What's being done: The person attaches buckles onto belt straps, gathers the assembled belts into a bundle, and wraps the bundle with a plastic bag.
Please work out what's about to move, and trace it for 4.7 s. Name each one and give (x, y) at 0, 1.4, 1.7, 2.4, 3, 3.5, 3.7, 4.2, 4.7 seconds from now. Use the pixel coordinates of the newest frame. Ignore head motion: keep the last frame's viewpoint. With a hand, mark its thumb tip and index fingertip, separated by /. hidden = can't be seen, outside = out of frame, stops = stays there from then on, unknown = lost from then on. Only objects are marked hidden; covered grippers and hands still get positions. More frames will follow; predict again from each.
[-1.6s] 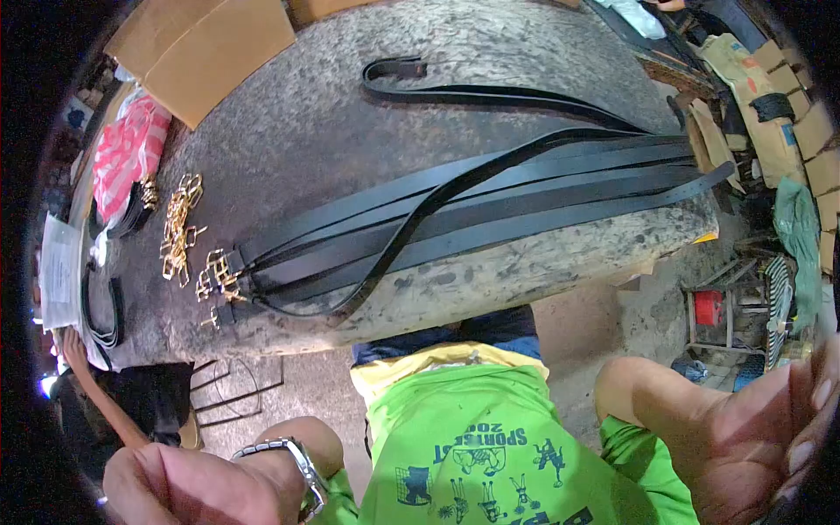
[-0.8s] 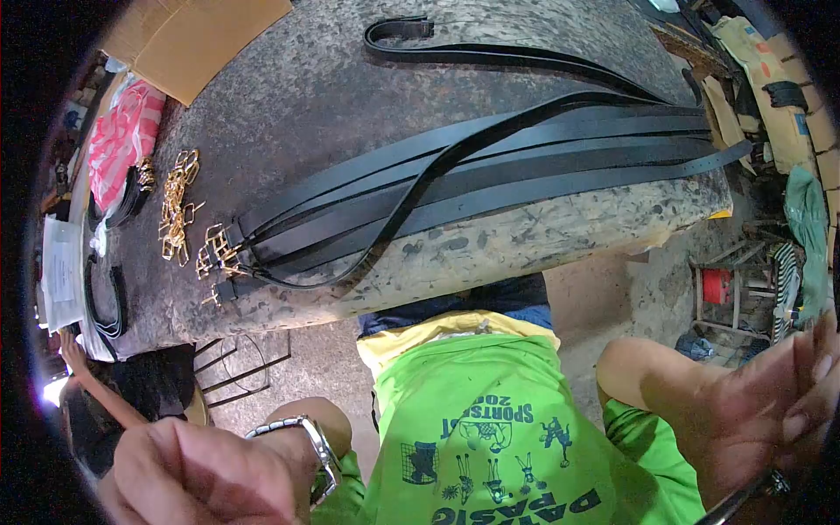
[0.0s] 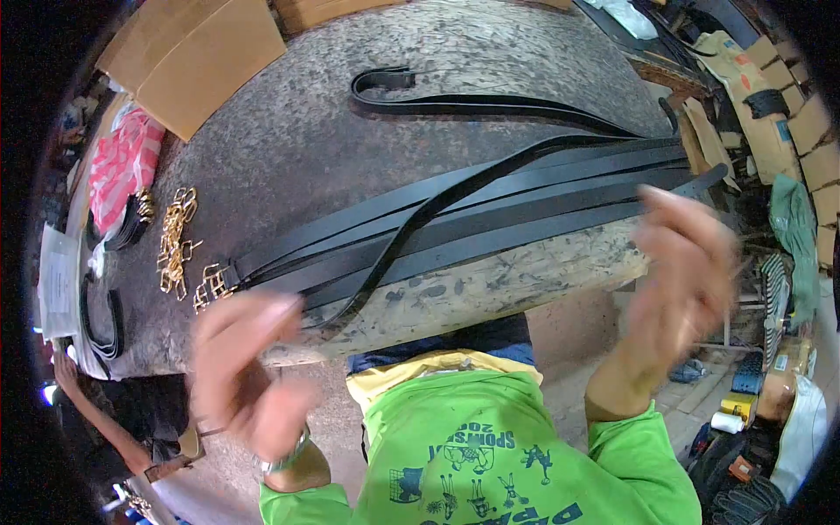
black belt strap: (512, 109) (512, 109) (486, 107) (478, 185) (458, 209) (420, 202) (416, 189) (404, 193) (387, 184)
black belt with gold buckle: (446, 197) (476, 228) (435, 240) stops
left hand: (298, 367)/(271, 322) (292, 249)/(279, 221) (297, 249)/(281, 223) (294, 237)/(320, 225) (281, 234)/(277, 228) (280, 235)/(274, 237) (272, 248)/(267, 243) (262, 259)/(258, 252) (228, 264)/(256, 241)
right hand: (649, 243)/(653, 215) (644, 147)/(638, 113) (435, 119)/(430, 103) (432, 205)/(416, 204) (443, 216)/(438, 210) (344, 232)/(324, 201) (328, 223)/(310, 212) (327, 231)/(314, 225) (285, 248)/(283, 233)

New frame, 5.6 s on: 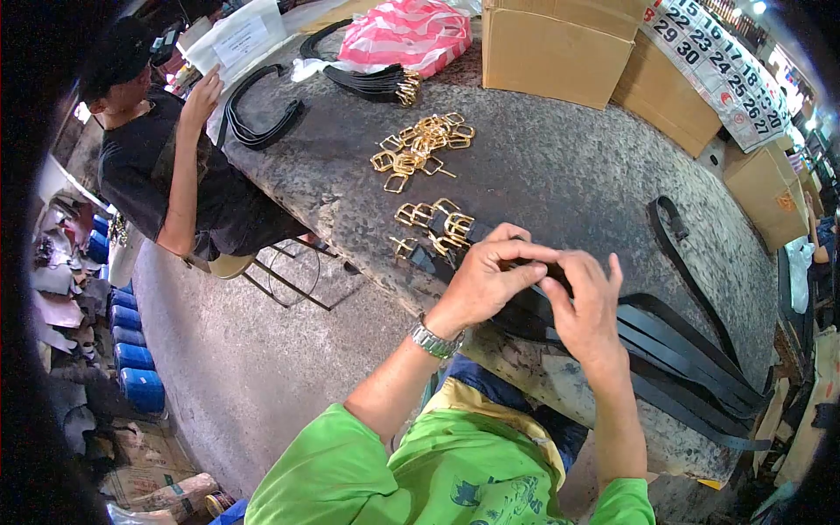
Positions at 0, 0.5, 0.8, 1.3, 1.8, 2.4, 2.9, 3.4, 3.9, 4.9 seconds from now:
black belt strap: (637, 302) (640, 299) (649, 302) (696, 333) (713, 346) (711, 344) (702, 335) (721, 348) (710, 339) (709, 349)
gold buckle: (395, 184) (390, 178) (404, 177) (583, 313) (592, 330) (626, 326) (603, 326) (599, 335) (589, 363) (613, 388)
left hand: (539, 272)/(549, 252) (398, 188)/(383, 180) (415, 192)/(407, 190) (584, 325)/(585, 318) (593, 327)/(605, 316) (614, 323)/(623, 331) (599, 315)/(607, 310) (596, 314)/(605, 314) (603, 354)/(607, 357) (610, 381)/(617, 371)
right hand: (550, 281)/(558, 256) (552, 284)/(557, 269) (561, 288)/(567, 274) (605, 327)/(624, 312) (617, 350)/(632, 343) (639, 334)/(655, 328) (616, 336)/(633, 329) (620, 344)/(639, 331) (634, 368)/(630, 361) (628, 396)/(621, 394)

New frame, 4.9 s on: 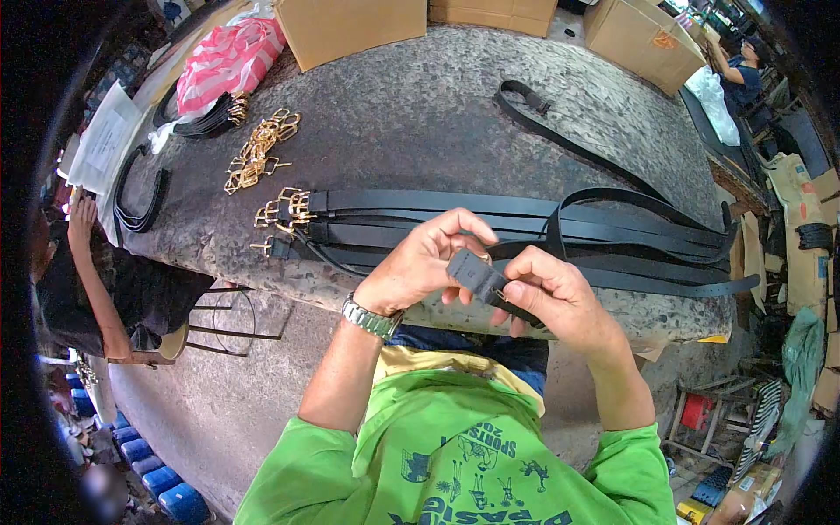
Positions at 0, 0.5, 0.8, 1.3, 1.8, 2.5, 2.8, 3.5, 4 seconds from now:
black belt strap: (591, 194) (587, 193) (585, 192) (582, 191) (582, 190) (573, 182) (567, 191) (557, 205) (553, 236)
gold buckle: (496, 286) (482, 274) (485, 263) (478, 261) (481, 271) (442, 244) (399, 233) (365, 277) (350, 296)
left hand: (478, 279)/(487, 266) (472, 265)/(499, 255) (482, 262)/(499, 240) (472, 242)/(475, 233) (480, 252)/(470, 232) (458, 254)/(425, 257) (416, 229)/(392, 240) (383, 267)/(384, 252) (361, 291)/(371, 280)
right hand: (504, 287)/(500, 289) (509, 284)/(501, 285) (504, 281)/(497, 283) (490, 276)/(487, 275) (489, 268)/(487, 268) (471, 251)/(483, 245) (495, 285)/(510, 236) (449, 280)/(439, 241) (420, 302)/(410, 253)

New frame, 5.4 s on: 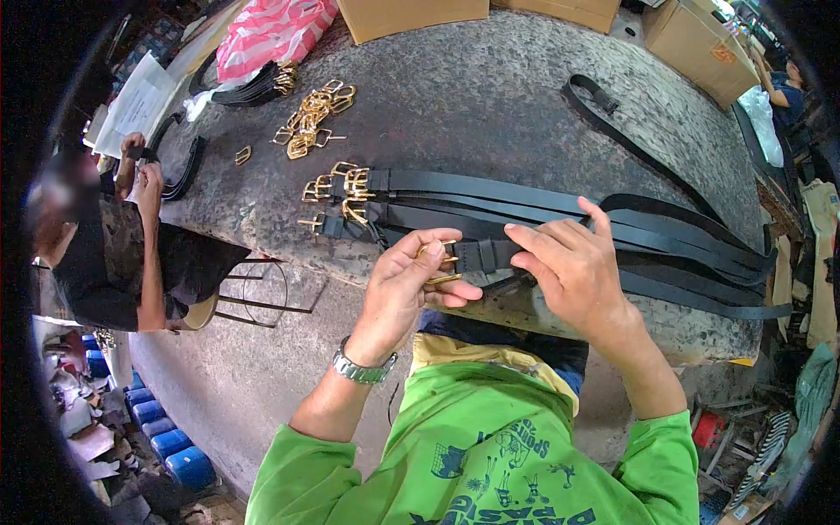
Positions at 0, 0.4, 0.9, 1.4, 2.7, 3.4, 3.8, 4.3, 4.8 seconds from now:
black belt strap: (630, 205) (612, 207) (564, 230) (576, 184) stops
black belt strap: (639, 154) (639, 154) (639, 154) (639, 154) (624, 256) (643, 288) (643, 258) stops
gold buckle: (440, 262) (415, 242) (383, 214) (369, 180) (364, 148) stops
left hand: (434, 238)/(453, 234) (402, 248)/(409, 229) (390, 276)/(404, 216) (378, 183)/(376, 174) (445, 172)/(436, 135) (502, 248)/(513, 238) (542, 295)/(543, 279) (545, 304)/(553, 284) (525, 278)/(519, 268)
right hand: (517, 259)/(513, 230) (493, 244)/(493, 236) (430, 247)/(427, 242) (556, 262)/(576, 217) (590, 270)/(573, 246) (631, 280)/(624, 254) (569, 303)/(573, 286) (574, 310)/(575, 300) (548, 300)/(559, 264)

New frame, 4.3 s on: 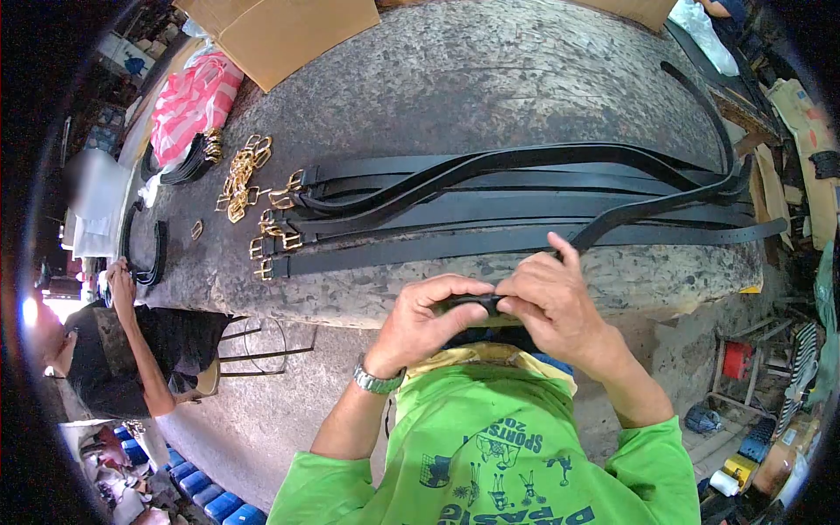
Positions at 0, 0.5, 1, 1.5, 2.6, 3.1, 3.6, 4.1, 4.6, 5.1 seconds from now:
black belt strap: (604, 223) (604, 220) (605, 185) (612, 245) (612, 233) (631, 226) (646, 230) (644, 233) (647, 235) (638, 235)
gold buckle: hidden hidden (232, 212) (232, 212) (233, 211) (377, 264) (476, 269) (477, 231) (487, 259) (510, 256)
left hand: (474, 304)/(479, 280) (446, 282)/(439, 273) (447, 295)/(414, 293) (442, 292)/(428, 279) (242, 213)/(230, 206) (372, 267)/(390, 263) (451, 251)/(474, 260) (459, 243)/(468, 223) (464, 269)/(482, 251) (513, 280)/(499, 225)
right hand: (506, 302)/(504, 292) (477, 298)/(475, 260) (491, 277)/(501, 258) (461, 279)/(443, 263) (458, 258)/(438, 245) (471, 239)/(459, 227) (495, 258)/(502, 246) (487, 238)/(507, 236) (497, 252)/(515, 250) (501, 244)/(504, 235)

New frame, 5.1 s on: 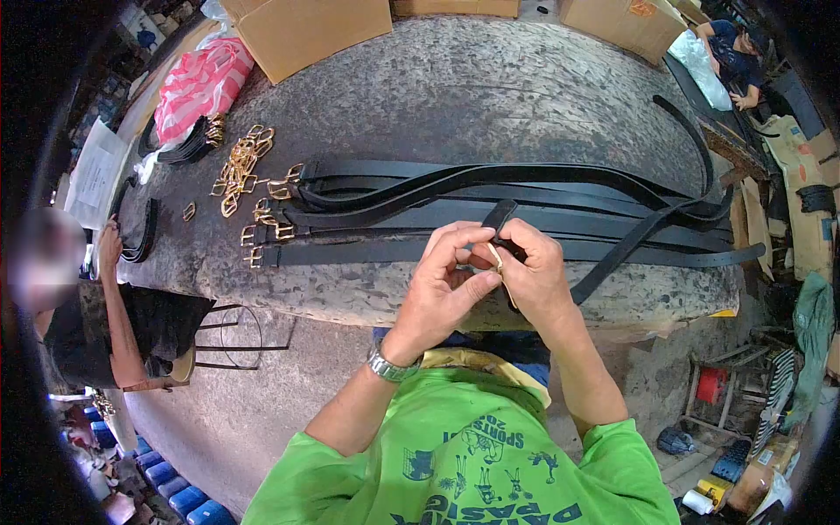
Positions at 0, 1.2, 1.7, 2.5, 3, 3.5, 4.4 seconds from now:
black belt strap: (617, 256) (606, 253) (617, 256) (592, 266) (586, 271) (612, 261) (606, 266)
gold buckle: (496, 259) (441, 240) (473, 259) (411, 271) (392, 279) (423, 273) (428, 289)
left hand: (497, 282)/(487, 230) (426, 243)/(449, 244) (463, 273)/(477, 271) (423, 263)/(438, 241) (421, 254)/(433, 259) (437, 261)/(440, 259) (450, 280)/(450, 262)
right hand: (488, 249)/(491, 241) (464, 263)/(473, 253) (489, 259)/(498, 245) (483, 272)/(485, 262) (470, 281)/(468, 272) (477, 281)/(474, 263) (470, 285)/(453, 260)

